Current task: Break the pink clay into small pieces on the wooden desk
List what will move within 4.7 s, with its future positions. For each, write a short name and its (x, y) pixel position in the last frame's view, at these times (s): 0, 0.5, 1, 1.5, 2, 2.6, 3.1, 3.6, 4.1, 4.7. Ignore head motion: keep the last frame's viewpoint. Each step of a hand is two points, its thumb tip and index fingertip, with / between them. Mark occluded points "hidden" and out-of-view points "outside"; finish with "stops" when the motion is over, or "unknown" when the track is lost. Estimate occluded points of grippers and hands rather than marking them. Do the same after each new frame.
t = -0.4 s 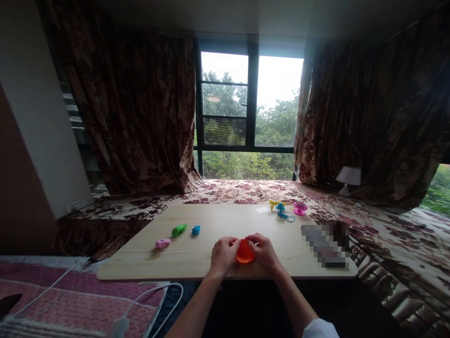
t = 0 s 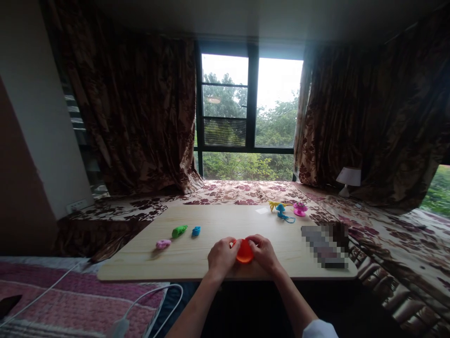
left hand: (239, 241)/(237, 245) (240, 242)/(240, 241) (239, 240)/(237, 241) (239, 241)/(238, 244) (238, 241)/(237, 242) (239, 239)/(236, 235) (240, 241)/(238, 240) (237, 241)/(235, 243) (241, 243)/(239, 244) (238, 240)/(236, 238)

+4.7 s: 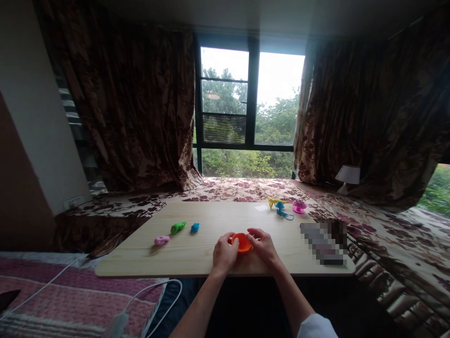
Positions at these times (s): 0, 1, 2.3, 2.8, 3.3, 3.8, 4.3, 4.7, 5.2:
right hand: (249, 234)/(247, 230) (248, 240)/(240, 233) (246, 242)/(237, 236) (249, 240)/(244, 226) (249, 241)/(239, 233) (250, 241)/(242, 229) (247, 244)/(240, 231) (250, 237)/(244, 231) (255, 230)/(250, 224)

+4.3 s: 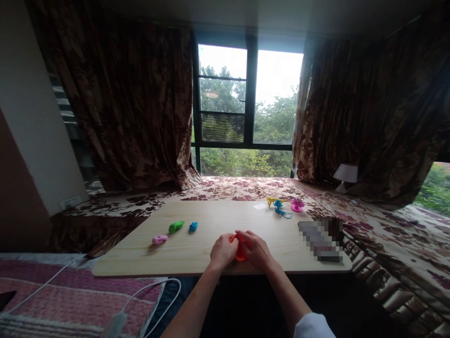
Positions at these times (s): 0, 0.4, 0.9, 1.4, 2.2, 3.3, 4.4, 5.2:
orange clay bowl: (240, 248) (243, 245) (241, 242) (242, 240) (227, 237) (227, 239) (228, 241) (231, 237)
left hand: (239, 239)/(236, 239) (238, 240)/(236, 241) (236, 235)/(235, 236) (236, 235)/(236, 235) (222, 230)/(231, 229) (221, 229)/(234, 226) (224, 231)/(233, 229) (224, 228)/(236, 225)
right hand: (245, 242)/(238, 230) (248, 235)/(242, 229) (253, 229)/(249, 223) (239, 246)/(241, 225) (226, 252)/(221, 251) (229, 254)/(228, 255) (233, 254)/(232, 254) (235, 252)/(234, 251)

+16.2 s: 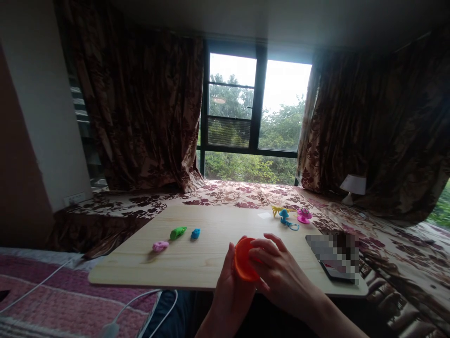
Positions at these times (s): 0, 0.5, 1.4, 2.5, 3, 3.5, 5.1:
orange clay bowl: (246, 258) (250, 255) (251, 255) (245, 259) (242, 257) (249, 263) (278, 240)
left hand: (238, 247)/(248, 238) (246, 248)/(257, 239) (242, 247)/(258, 237) (234, 246)/(247, 241) (234, 247)/(240, 242) (240, 248)/(256, 249) (237, 248)/(236, 249)
right hand: (250, 278)/(244, 267) (253, 275)/(248, 267) (259, 275)/(250, 264) (250, 284)/(238, 257) (244, 280)/(232, 254) (251, 246)/(248, 242) (290, 235)/(289, 235)

